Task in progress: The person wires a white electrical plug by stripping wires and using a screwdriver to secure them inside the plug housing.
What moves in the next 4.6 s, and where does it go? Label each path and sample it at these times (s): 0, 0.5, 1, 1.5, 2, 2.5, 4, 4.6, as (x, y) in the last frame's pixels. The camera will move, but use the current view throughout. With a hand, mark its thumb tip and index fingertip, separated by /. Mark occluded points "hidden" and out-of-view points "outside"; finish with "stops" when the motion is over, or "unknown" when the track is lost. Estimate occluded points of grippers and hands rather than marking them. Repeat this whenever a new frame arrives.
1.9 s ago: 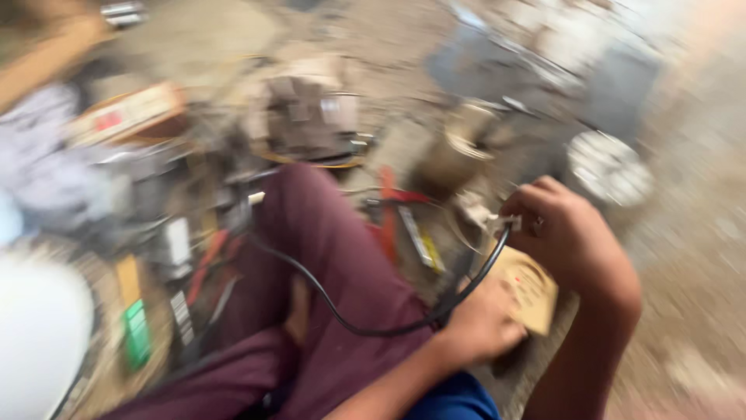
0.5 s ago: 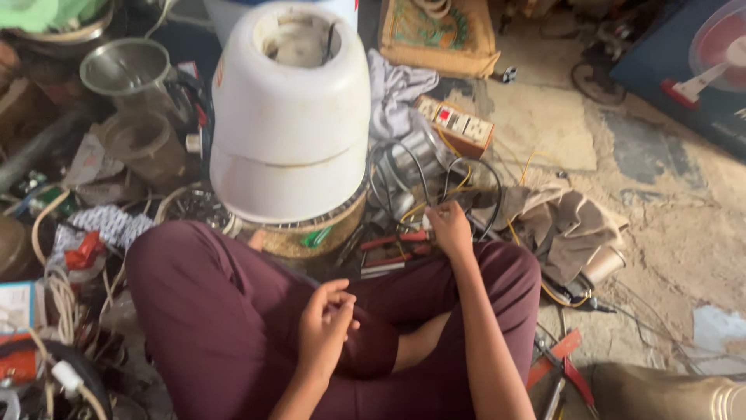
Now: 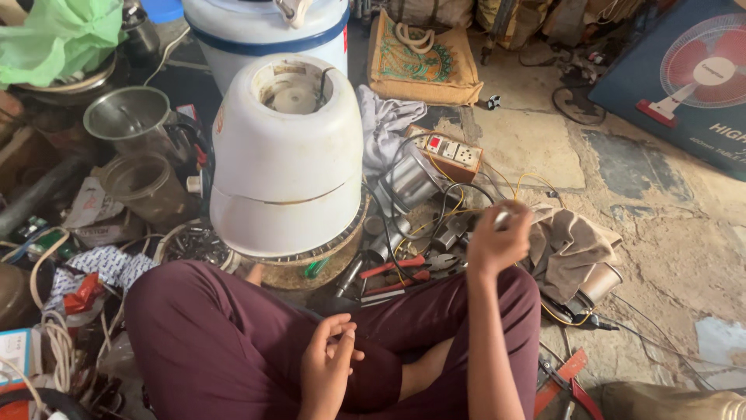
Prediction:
black power cord with plug: (487, 198) (426, 169) (409, 169) (399, 172) (469, 156) stops
pair of thin yellow wires: (402, 243) (402, 243) (402, 243) (402, 243) (402, 243) (402, 243) (429, 223) (404, 227)
left hand: (350, 333)/(350, 317) (353, 328)/(355, 319) (356, 323)/(359, 315) (355, 320)/(360, 314) (364, 322)/(367, 315) (416, 260)/(404, 268) (372, 249)/(378, 255) (376, 263)/(375, 257)
right hand: (499, 206)/(503, 209) (416, 198)/(423, 183) (400, 192)/(422, 175) (384, 190)/(402, 173) (432, 209)/(435, 191) (447, 264)/(447, 256) (480, 221)/(482, 216) (444, 216)/(437, 205)

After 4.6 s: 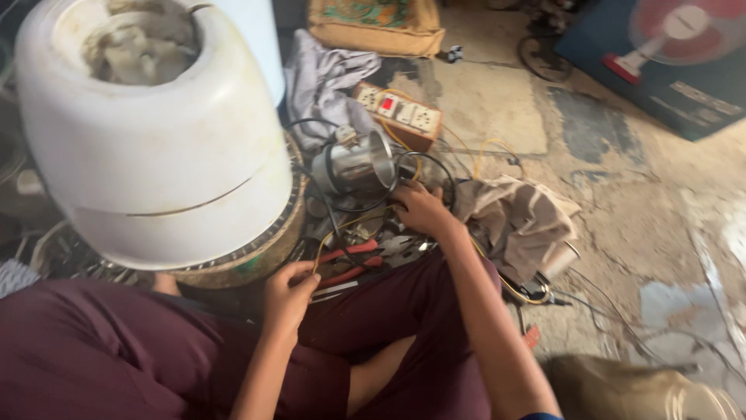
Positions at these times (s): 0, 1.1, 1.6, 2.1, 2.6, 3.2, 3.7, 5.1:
pair of thin yellow wires: (356, 219) (415, 257) (398, 257) (396, 257) (408, 255) (419, 277) (420, 289) (360, 270)
single thin yellow wire: (521, 295) (521, 295) (521, 295) (521, 295) (521, 295) (521, 295) (521, 295) (501, 284)
left hand: (321, 275)/(320, 266) (407, 306)/(406, 273) (380, 310)/(387, 299) (367, 308)/(374, 298) (347, 352)/(356, 332) (416, 342)/(421, 337) (367, 325)/(369, 321) (315, 311)/(317, 302)
right hand: (399, 209)/(391, 195) (440, 258)/(435, 248) (431, 257)/(429, 250) (420, 257)/(422, 249) (418, 254)/(422, 242) (421, 277)/(424, 263) (422, 297)/(430, 279) (563, 306)/(559, 306)

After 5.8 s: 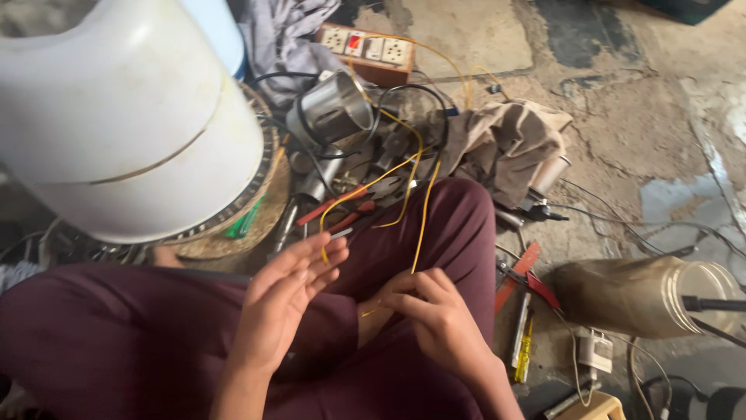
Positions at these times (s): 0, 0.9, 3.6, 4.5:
pair of thin yellow wires: (375, 182) (364, 191) (366, 201) (366, 201)
single thin yellow wire: (424, 216) (402, 235) hidden (392, 251)
left hand: (303, 269)/(323, 241) (336, 286)/(346, 281) outside (58, 365)/(70, 348)
right hand: (417, 314)/(386, 299) (429, 323)/(397, 315) (377, 218)/(376, 214) (573, 276)/(558, 275)

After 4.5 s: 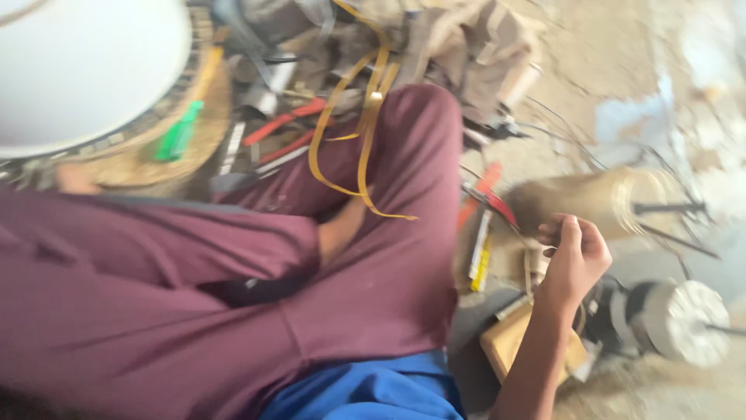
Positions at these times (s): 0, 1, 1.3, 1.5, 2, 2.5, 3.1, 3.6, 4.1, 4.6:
yellow screwdriver: (481, 266) hidden hidden hidden (405, 266) (362, 275) (371, 267) (371, 259) (342, 245) (352, 243)
left hand: outside/(8, 252) (305, 197)/(339, 224) (299, 197)/(340, 224) (303, 199)/(342, 221) (287, 191)/(328, 222) (291, 194)/(330, 228) (305, 195)/(335, 227) (309, 200)/(334, 237) (289, 196)/(322, 228) (285, 197)/(321, 226)
right hand: (571, 218)/(555, 218) (498, 268)/(512, 267) (487, 265)/(502, 265) (480, 263)/(487, 266) (424, 295)/(422, 256) (361, 281)/(351, 255) (373, 278)/(361, 252) (373, 256)/(384, 281) (359, 266)/(351, 240) (337, 231)/(342, 173)

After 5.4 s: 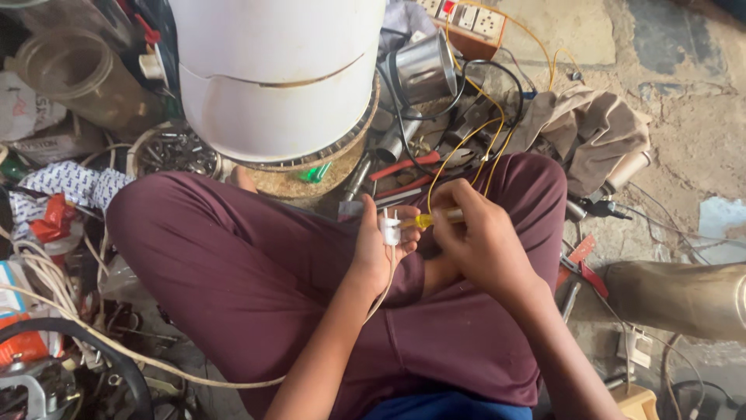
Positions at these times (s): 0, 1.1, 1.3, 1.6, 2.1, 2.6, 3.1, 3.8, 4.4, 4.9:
white plug housing: (390, 230) (393, 230) (391, 230) (390, 229) (395, 230) (402, 239) (401, 245) (398, 239) hidden hidden
white cord with metal plug pins: (239, 385) (236, 381) (239, 383) (240, 382) (242, 383) (236, 385) (238, 381) (242, 376) (414, 358) (427, 341)
yellow screwdriver: (429, 218) (434, 217) (429, 218) (429, 219) (467, 320) (449, 331) stops
left hand: (364, 198)/(413, 216) (373, 196)/(409, 205) (372, 197)/(407, 207) (369, 198)/(409, 205) (382, 200)/(407, 199) (396, 213)/(422, 205) (396, 212)/(423, 209) (376, 201)/(414, 203) (587, 283)/(567, 275) (560, 348)/(588, 335)
right hand: (434, 217)/(438, 196) (434, 228)/(440, 181) (436, 226)/(433, 187) (438, 233)/(431, 199) (489, 314)/(478, 305) (415, 251)/(426, 232) (423, 247)/(426, 234) (454, 255)/(441, 241) (458, 364)/(443, 347) (407, 360)/(397, 351)

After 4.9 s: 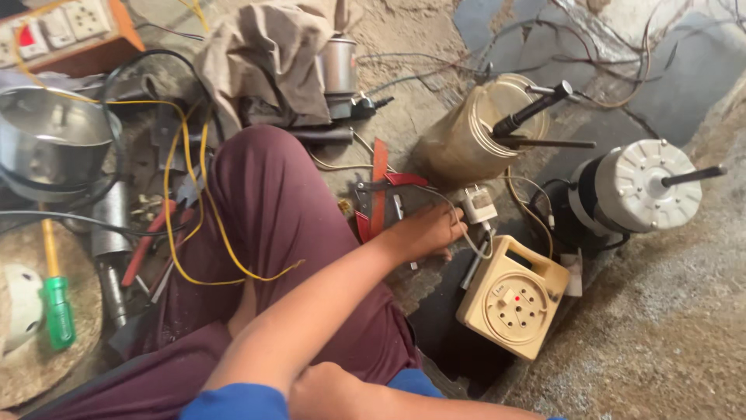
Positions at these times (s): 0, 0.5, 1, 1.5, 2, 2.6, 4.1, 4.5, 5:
white cord with metal plug pins: (266, 412) (245, 405) outside outside outside outside outside outside outside
yellow screwdriver: (294, 370) (294, 370) (294, 370) (298, 387) (287, 319) (285, 320) (282, 325) (287, 313) (233, 330)
left hand: (445, 257)/(459, 231) (314, 262)/(325, 254) (263, 345)/(269, 324) (241, 331)/(247, 314) (219, 318)/(226, 307) (213, 319)/(219, 302) (218, 314)/(220, 306) (224, 312)/(226, 306) (210, 313)/(213, 299)
right hand: (289, 411)/(277, 406) (311, 367)/(289, 350) (311, 369)/(289, 337) (325, 390)/(311, 372) (290, 335)/(281, 309) (288, 333)/(278, 308) (280, 341)/(276, 315) (278, 330)/(283, 311) (243, 337)/(220, 314)

